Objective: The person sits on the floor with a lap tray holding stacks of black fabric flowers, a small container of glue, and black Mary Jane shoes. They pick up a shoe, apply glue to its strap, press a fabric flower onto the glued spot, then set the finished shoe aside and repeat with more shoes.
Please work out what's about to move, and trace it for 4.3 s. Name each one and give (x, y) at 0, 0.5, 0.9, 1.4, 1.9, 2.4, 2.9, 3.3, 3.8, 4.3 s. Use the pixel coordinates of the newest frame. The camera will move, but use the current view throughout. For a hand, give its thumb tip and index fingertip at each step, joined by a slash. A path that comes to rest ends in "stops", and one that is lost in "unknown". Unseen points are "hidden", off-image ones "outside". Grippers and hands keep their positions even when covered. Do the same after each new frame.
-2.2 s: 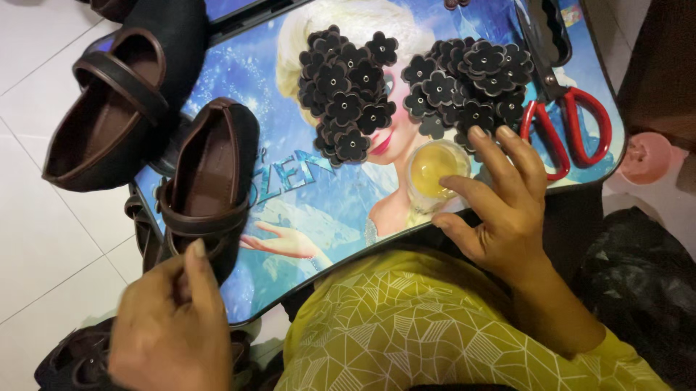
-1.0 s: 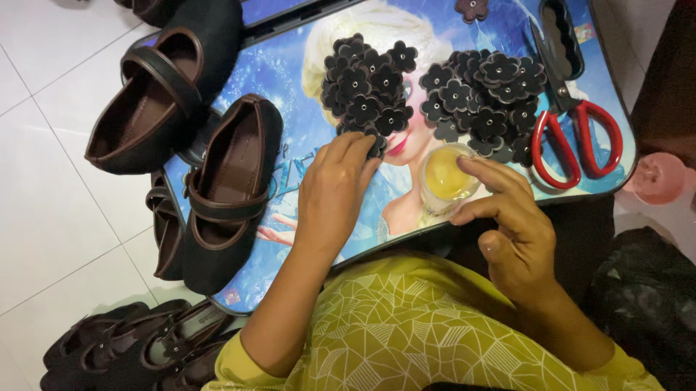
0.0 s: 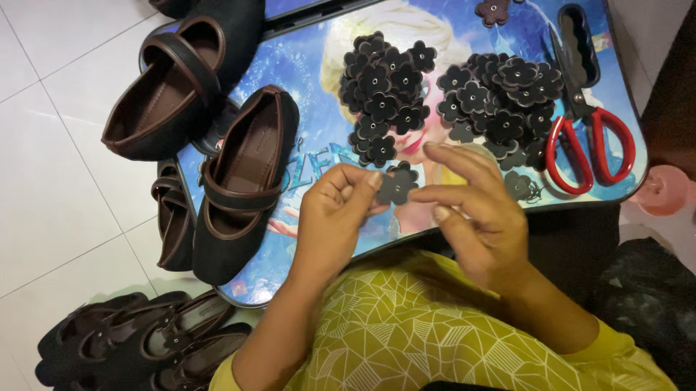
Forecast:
large black fabric flower: (397, 185) (398, 205) (396, 212) (364, 211) (371, 225) (377, 225) (397, 230) (398, 233) (381, 238) (368, 256)
left hand: (370, 179)/(376, 187) (377, 196)/(379, 204) (378, 199)/(378, 208) (343, 202)/(346, 205) (352, 214)/(355, 218) (359, 217)/(362, 221) (377, 221)/(378, 227) (377, 223)/(377, 228) (363, 228)/(362, 233) (348, 241)/(351, 243)
right hand: (438, 208)/(420, 195) (422, 235)/(402, 219) (422, 236)/(402, 220) (443, 222)/(463, 198) (439, 228)/(473, 218) (452, 230)/(490, 221) (448, 276)/(438, 247) (426, 271)/(407, 248) (416, 259)/(395, 235) (384, 253)/(384, 243)

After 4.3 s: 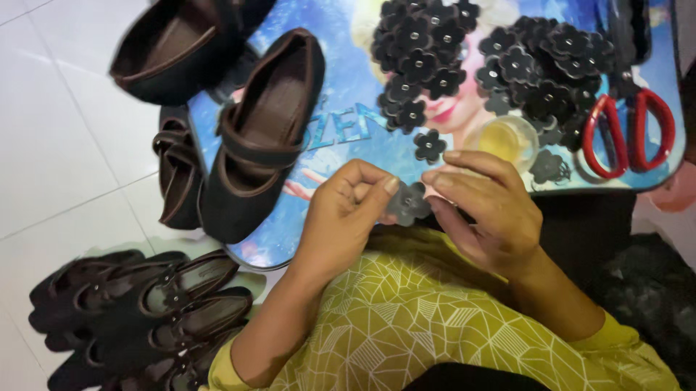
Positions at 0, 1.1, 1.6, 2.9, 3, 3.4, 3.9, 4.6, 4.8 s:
black Mary Jane shoe with brown trim: (264, 136) (345, 172) (349, 169) (365, 187) (367, 189) (345, 172) (344, 175) (315, 187) (318, 187)
large black fabric flower: (408, 202) (344, 219) (348, 201) (373, 219) (376, 224) (379, 208) (370, 209) (342, 214) (340, 215)
left hand: (393, 184)/(393, 187) (319, 231)/(311, 207) (356, 237)/(322, 208) (372, 229)/(349, 223) (374, 235)/(354, 230) (376, 212)/(350, 217) (375, 204)/(349, 218) (353, 210)/(326, 219) (349, 211)/(324, 218)
right hand: (431, 197)/(442, 180) (375, 210)/(340, 137) (374, 191)/(332, 127) (386, 219)/(356, 145) (388, 224)/(361, 152) (395, 214)/(390, 139) (412, 231)/(417, 160) (557, 262)/(565, 231) (557, 269)/(563, 231)

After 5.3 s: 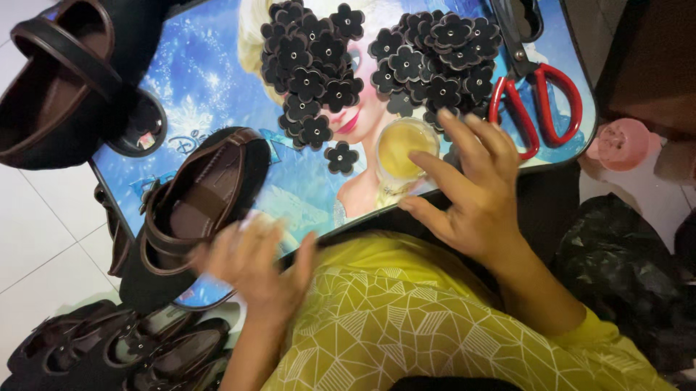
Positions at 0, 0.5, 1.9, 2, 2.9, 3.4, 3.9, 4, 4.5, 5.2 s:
black Mary Jane shoe with brown trim: (196, 215) (196, 215) (196, 215) (196, 215) (196, 215) (196, 215) (196, 215) (196, 215) (196, 215) (187, 197)
large black fabric flower: (223, 235) (218, 245) (218, 245) (218, 245) (218, 245) (218, 245) (218, 245) (217, 243) (214, 236) (208, 224)
small black fabric flower: (340, 157) (341, 157) (364, 210) (362, 214) (333, 214) (326, 221) (296, 234) (291, 239) (268, 275) (149, 232)
left hand: (313, 235)/(280, 223) (354, 176)/(345, 154) (345, 208)/(338, 170) (345, 209)/(336, 169) (321, 209)/(306, 166) (310, 214)/(298, 174) (278, 228)/(266, 189) (272, 231)/(262, 191) (250, 264)/(248, 225) (98, 227)/(93, 182)
right hand: (404, 202)/(419, 157) (381, 196)/(398, 155) (395, 225)/(374, 214) (393, 221)/(371, 211) (381, 232)/(355, 217) (363, 231)/(333, 218) (346, 253)/(311, 251) (336, 246)/(308, 241) (294, 251)/(257, 224) (173, 216)/(100, 176)

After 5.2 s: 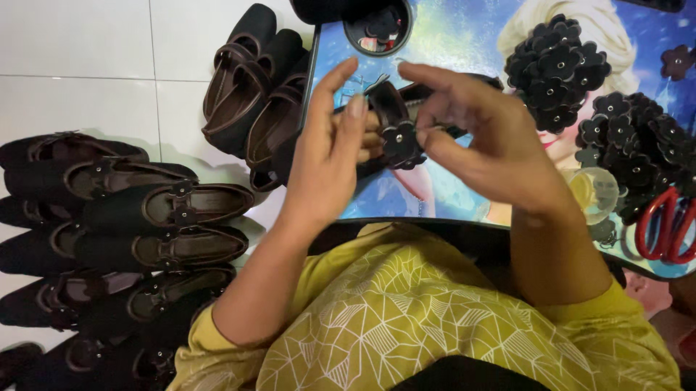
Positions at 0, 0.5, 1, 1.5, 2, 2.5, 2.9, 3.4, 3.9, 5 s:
black Mary Jane shoe with brown trim: (389, 125) (382, 125) (384, 126) (384, 132) (390, 143) (395, 150) (390, 154) (377, 168) stops
large black fabric flower: (410, 161) (407, 152) (407, 153) (409, 173) (403, 182) (398, 194) (396, 199) (388, 206) stops
small black fabric flower: (400, 139) (398, 114) (400, 116) (404, 148) (395, 164) (380, 178) (378, 180) (372, 191) stops
left hand: (359, 106)/(352, 63) (393, 104)/(346, 25) (394, 124)/(349, 28) (401, 156)/(366, 68) (397, 162)/(376, 110) (392, 185)/(369, 114) (388, 182)/(369, 123) (414, 199)/(390, 128) (486, 222)/(487, 214) (488, 227)/(493, 200)
right hand: (423, 139)/(409, 70) (428, 113)/(389, 44) (425, 114)/(393, 50) (428, 150)/(424, 68) (487, 224)/(499, 165) (504, 254)/(521, 205) (503, 184)/(570, 137) (529, 182)/(603, 146) (542, 240)/(590, 220) (536, 275)/(565, 270)

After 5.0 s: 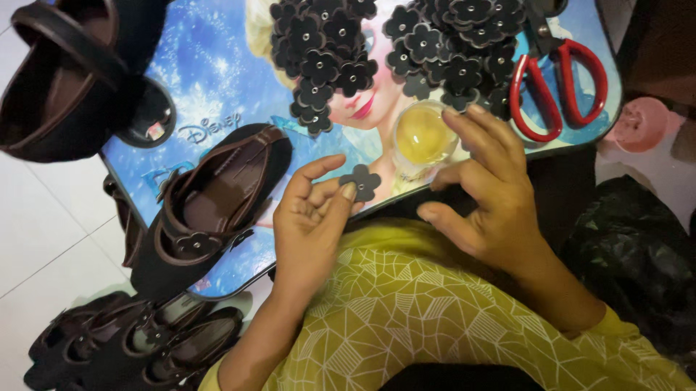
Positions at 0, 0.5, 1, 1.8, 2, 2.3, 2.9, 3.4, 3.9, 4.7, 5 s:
black Mary Jane shoe with brown trim: (210, 212) (210, 212) (210, 212) (210, 212) (210, 212) (210, 212) (210, 212) (225, 190) (238, 205) (244, 210) (243, 211)
large black fabric flower: (240, 237) (240, 237) (240, 237) (240, 237) (240, 237) (240, 237) (240, 237) (253, 219) hidden hidden hidden
small black fabric flower: (197, 244) (197, 244) (197, 244) (197, 244) (197, 244) (197, 244) (197, 244) (212, 224) hidden hidden hidden
small black fabric flower: (360, 184) (382, 190) (379, 196) (371, 204) (369, 203) (356, 199) (345, 244) (296, 207) (247, 237) stops
left hand: (351, 190)/(343, 160) (367, 210)/(355, 154) (359, 217)/(340, 149) (352, 218)/(331, 151) (351, 218)/(327, 152) (338, 215)/(312, 151) (322, 256)/(295, 172) (157, 220)/(101, 195) (217, 236)/(171, 199) (244, 249)/(179, 205) (243, 248)/(183, 204)
right hand: (418, 209)/(443, 186) (412, 210)/(386, 192) (406, 212)/(380, 197) (406, 204)/(378, 188) (399, 220)/(367, 207) (402, 215)/(372, 201) (362, 226)/(347, 203) (318, 196)/(297, 143) (268, 223)/(235, 178) (277, 227)/(254, 186) (277, 231)/(252, 190)

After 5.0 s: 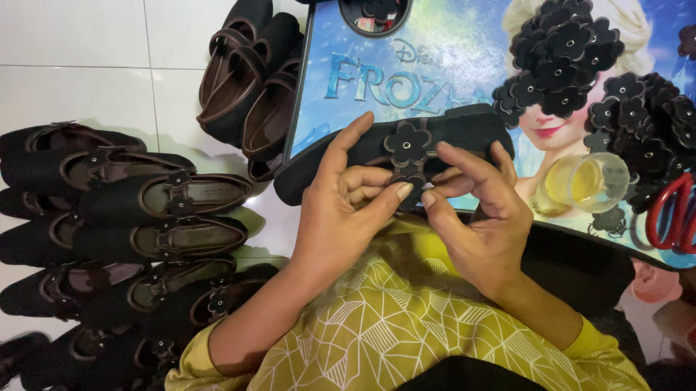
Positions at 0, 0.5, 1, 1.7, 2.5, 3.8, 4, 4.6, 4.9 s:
black Mary Jane shoe with brown trim: (391, 157) (393, 158) (392, 156) (395, 157) (396, 133) (394, 130) (394, 131) (387, 132) (387, 132)
small black fabric flower: hidden hidden hidden hidden (402, 165) (392, 153) (391, 156) (395, 150) (394, 156)
small black fabric flower: (410, 186) (408, 185) (408, 184) (406, 180) (395, 123) (390, 89) (391, 88) (386, 97) (385, 107)
left hand: (404, 190)/(366, 118) (404, 191)/(368, 116) (403, 191)/(366, 118) (406, 183)/(378, 134) (391, 123)/(365, 76) (398, 101)/(374, 54) (398, 104)/(375, 49) (394, 102)/(380, 60) (391, 139)/(374, 56)
right hand: (427, 195)/(445, 148) (423, 196)/(440, 148) (423, 194)/(446, 143) (408, 204)/(449, 132) (386, 171)/(439, 83) (390, 178)/(437, 77) (390, 177)/(433, 79) (381, 147)/(450, 52) (375, 175)/(450, 51)

